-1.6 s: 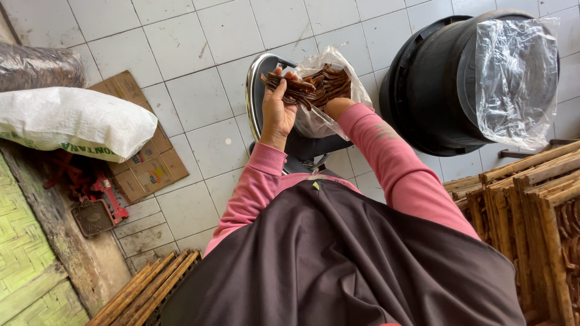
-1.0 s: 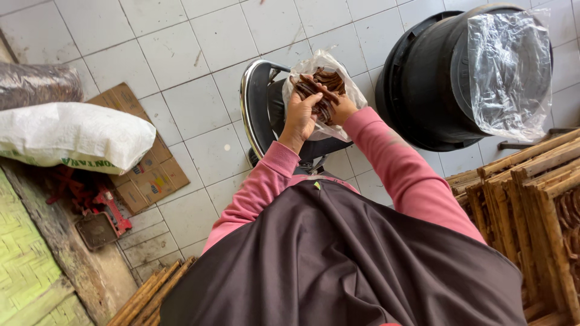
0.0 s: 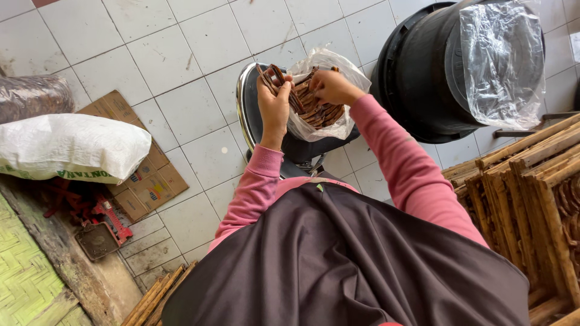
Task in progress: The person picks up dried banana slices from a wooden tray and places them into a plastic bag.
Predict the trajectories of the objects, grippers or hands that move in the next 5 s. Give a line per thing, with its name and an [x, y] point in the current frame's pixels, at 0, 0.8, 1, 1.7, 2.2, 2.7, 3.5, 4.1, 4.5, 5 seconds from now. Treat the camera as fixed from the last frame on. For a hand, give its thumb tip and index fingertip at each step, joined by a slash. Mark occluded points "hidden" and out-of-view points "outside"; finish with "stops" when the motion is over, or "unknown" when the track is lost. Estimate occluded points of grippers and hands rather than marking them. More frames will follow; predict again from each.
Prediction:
bunch of dried banana slices: [275, 80] [288, 81] [291, 79] [272, 83] [279, 84] [271, 88] [294, 84] [285, 89] [271, 87] [269, 88]
left hand: [287, 83]/[279, 72] [300, 85]/[295, 69] [302, 85]/[298, 67] [281, 85]/[274, 71] [296, 86]/[288, 73] [281, 84]/[270, 73] [304, 90]/[298, 75] [302, 87]/[291, 77] [289, 86]/[281, 76] [287, 87]/[280, 78]
right hand: [319, 93]/[314, 89] [323, 88]/[318, 89] [321, 82]/[316, 83] [337, 95]/[335, 95] [314, 72]/[309, 77] [329, 93]/[326, 91] [338, 84]/[336, 81] [309, 77]/[314, 74] [316, 93]/[315, 82] [332, 88]/[329, 86]

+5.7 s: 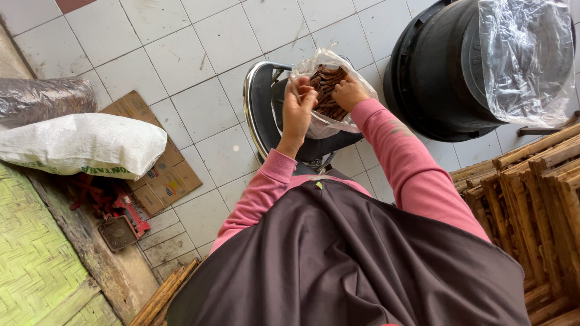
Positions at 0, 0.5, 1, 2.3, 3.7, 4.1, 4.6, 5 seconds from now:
bunch of dried banana slices: [295, 89] [301, 87] [307, 85] hidden hidden hidden hidden hidden
left hand: [314, 94]/[309, 83] [322, 128]/[318, 121] [310, 81]/[317, 78] [353, 99]/[354, 86] outside outside outside outside
right hand: [342, 100]/[340, 95] [338, 105]/[333, 103] [324, 79]/[314, 81] [369, 109]/[369, 101] outside outside outside outside

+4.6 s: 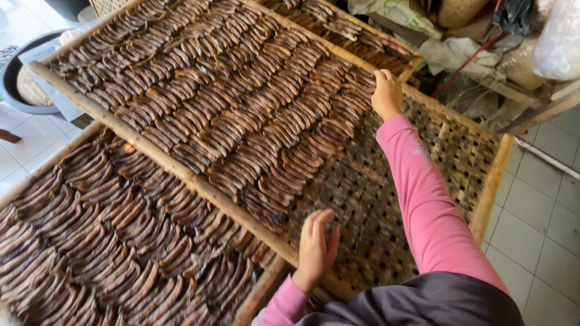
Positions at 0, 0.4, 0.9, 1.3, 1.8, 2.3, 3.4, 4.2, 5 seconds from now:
bunch of dried banana slices: [359, 89] [359, 89] [359, 89] [359, 89] [347, 58] [344, 55] [298, 134] outside outside
left hand: [335, 227]/[329, 211] [310, 234]/[304, 218] [306, 222]/[301, 208] [308, 214]/[303, 199] [306, 200]/[301, 187] [305, 182]/[300, 170] [295, 149]/[285, 137] [251, 288]/[249, 277] outside
right hand: [379, 86]/[374, 73] [386, 77]/[381, 74] [401, 72]/[397, 71] [407, 65]/[408, 62] [368, 60]/[376, 50] [369, 66]/[367, 49] [304, 132]/[298, 118] [269, 278]/[260, 274] outside

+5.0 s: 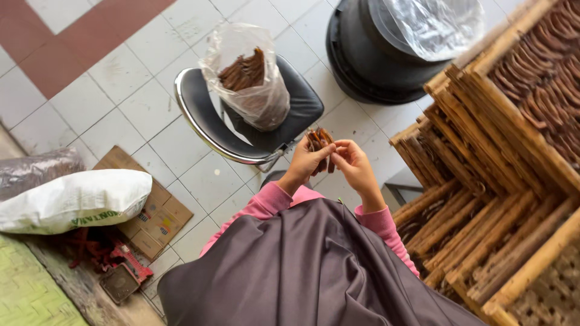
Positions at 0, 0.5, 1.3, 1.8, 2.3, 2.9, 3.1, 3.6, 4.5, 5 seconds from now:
bunch of dried banana slices: [320, 148] [245, 135] [250, 80] [263, 66] [265, 61] [262, 56] [263, 56] [265, 55] [256, 58] [258, 58]
left hand: [331, 143]/[327, 141] [249, 121]/[244, 115] [253, 69]/[255, 64] [266, 66]/[269, 60] [271, 64]/[270, 53] [268, 54]/[265, 42] [269, 56]/[268, 45] [271, 56]/[271, 45] [259, 50]/[258, 41] [263, 53]/[261, 43]
right hand: [333, 154]/[333, 146] [315, 127]/[315, 122] [290, 86]/[300, 82] [284, 81]/[288, 83] [277, 64]/[281, 61] [304, 80]/[308, 76] [303, 76]/[304, 75] [292, 59]/[293, 58] [295, 82]/[293, 81] [295, 77]/[288, 77]

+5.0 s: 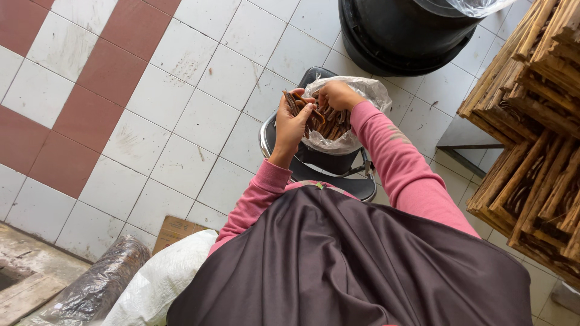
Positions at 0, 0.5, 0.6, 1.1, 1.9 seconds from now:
bunch of dried banana slices: [300, 107] [301, 109] [301, 109] [296, 107] [287, 107]
left hand: [310, 105]/[303, 92] [311, 107]/[304, 94] [311, 107]/[304, 94] [310, 106]/[302, 95] [298, 101]/[291, 90]

